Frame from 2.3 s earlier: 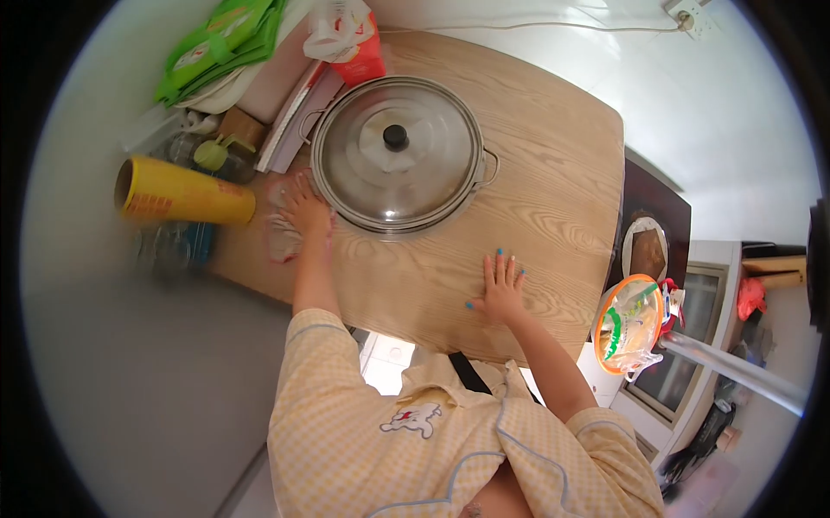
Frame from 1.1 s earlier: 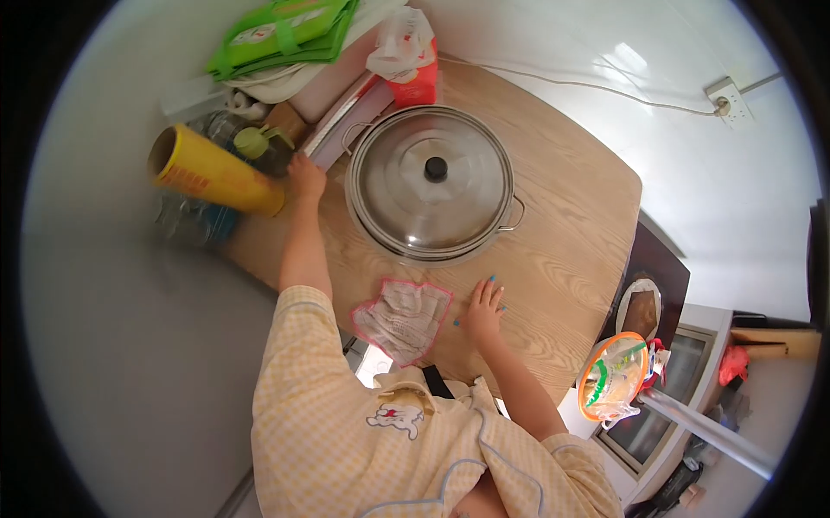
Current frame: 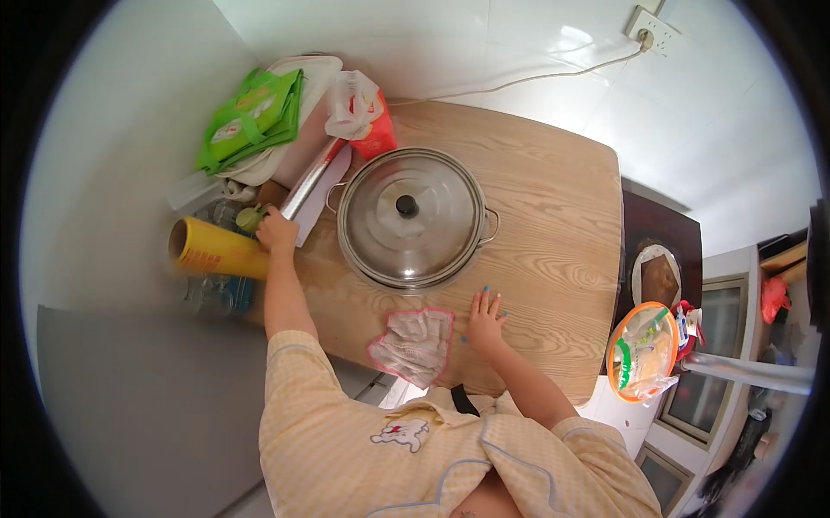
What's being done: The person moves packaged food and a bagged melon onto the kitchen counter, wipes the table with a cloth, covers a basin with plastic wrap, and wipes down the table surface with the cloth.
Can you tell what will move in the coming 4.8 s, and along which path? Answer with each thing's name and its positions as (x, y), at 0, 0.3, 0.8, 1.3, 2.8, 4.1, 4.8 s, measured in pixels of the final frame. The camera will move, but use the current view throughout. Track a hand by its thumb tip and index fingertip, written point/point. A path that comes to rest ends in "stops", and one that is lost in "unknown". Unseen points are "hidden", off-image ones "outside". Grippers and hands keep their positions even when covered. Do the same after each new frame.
silver foil roll: (313, 179) (321, 209) (412, 285) (583, 271) (638, 322) (657, 336) (661, 319)
left hand: (285, 222)/(272, 214) (326, 266)/(305, 269) (440, 392)/(420, 386) (572, 375)/(556, 338) (660, 334)/(656, 324) (645, 322)/(644, 318) (491, 394)/(492, 388)
right hand: (469, 321)/(477, 294) (473, 325)/(477, 294) (453, 354)/(455, 325) (584, 368)/(613, 341) (645, 396)/(672, 378) (671, 362)/(679, 347) (566, 385)/(565, 380)

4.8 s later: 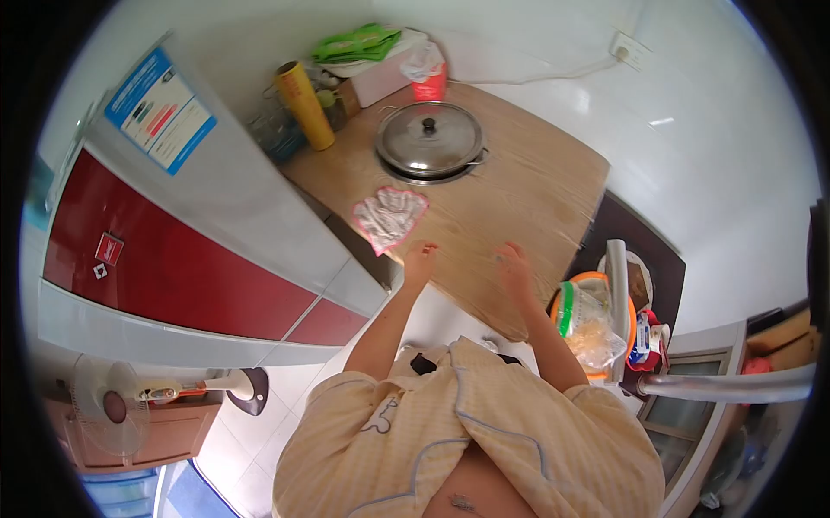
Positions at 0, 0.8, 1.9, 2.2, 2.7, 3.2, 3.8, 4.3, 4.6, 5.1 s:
yellow plastic wrap roll: (305, 106) (305, 106) (313, 121) (350, 160) (440, 225) (603, 297) (631, 315) (617, 313) stops
left hand: (429, 249)/(432, 246) (348, 173)/(349, 170) (327, 166)/(332, 173) (309, 177)/(334, 155) (405, 204)/(443, 198) (608, 290)/(616, 289) (648, 311)/(640, 311) (615, 313)/(613, 293) (610, 307)/(610, 295) (610, 307)/(607, 303)
right hand: (498, 260)/(497, 250) (330, 135)/(328, 116) (301, 113)/(300, 105) (333, 153)/(336, 147) (522, 290)/(524, 266) (627, 329)/(629, 302) (653, 325)/(648, 315) (630, 326)/(645, 313) (646, 316)/(641, 313) (638, 321)/(646, 305)

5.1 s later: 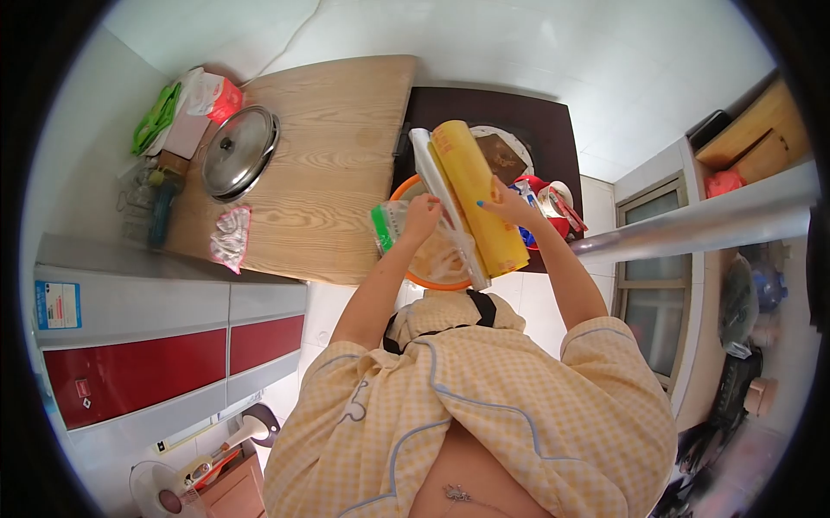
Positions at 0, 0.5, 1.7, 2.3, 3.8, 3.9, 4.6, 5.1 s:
silver foil roll: (447, 208) (441, 211) (427, 214) stops
yellow plastic wrap roll: (479, 198) (474, 201) (454, 209) (451, 206) (459, 207) stops
left hand: (437, 204)/(434, 201) (424, 192)/(425, 189) (398, 209)/(395, 204) (354, 230)/(349, 219) (233, 219)/(228, 212) (228, 211)/(223, 203) (197, 116)/(184, 120) (203, 85)/(203, 85)
right hand: (479, 202)/(492, 177) (493, 194)/(493, 185) (472, 196)/(474, 183) (437, 184)/(436, 171) (304, 214)/(306, 202) (300, 212)/(298, 198) (302, 218)/(315, 196) (304, 224)/(315, 203)

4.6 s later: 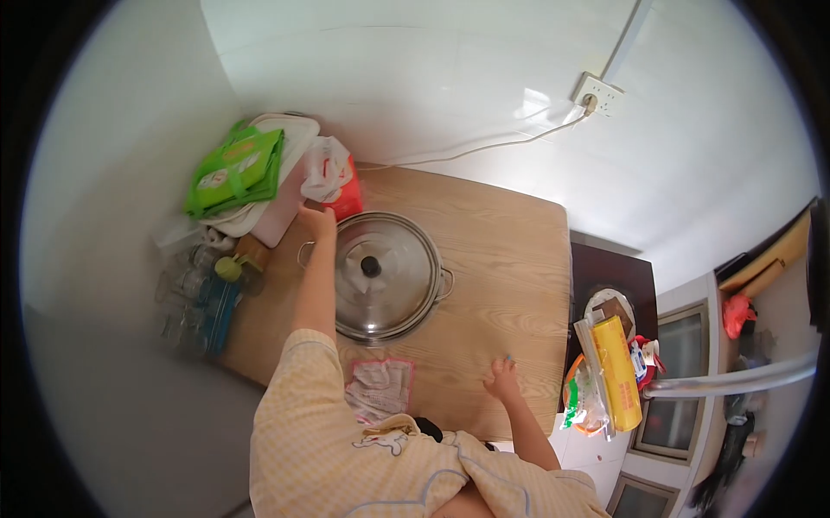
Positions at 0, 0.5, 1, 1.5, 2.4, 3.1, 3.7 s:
red and white food bag: (335, 180) (354, 168) (518, 242) (658, 363) (641, 324) (640, 317) (640, 317)
left hand: (322, 207)/(296, 202) (346, 165)/(343, 163) (527, 200)/(520, 200) (691, 348)/(688, 344) (646, 326)/(646, 322) (444, 427)/(440, 422) (384, 394)/(382, 387)
right hand: (482, 381)/(494, 359) (483, 386)/(491, 363) (505, 407)/(511, 391) (590, 478)/(598, 466) (607, 463)/(609, 454) (542, 467)/(537, 461) (487, 429)/(487, 418)

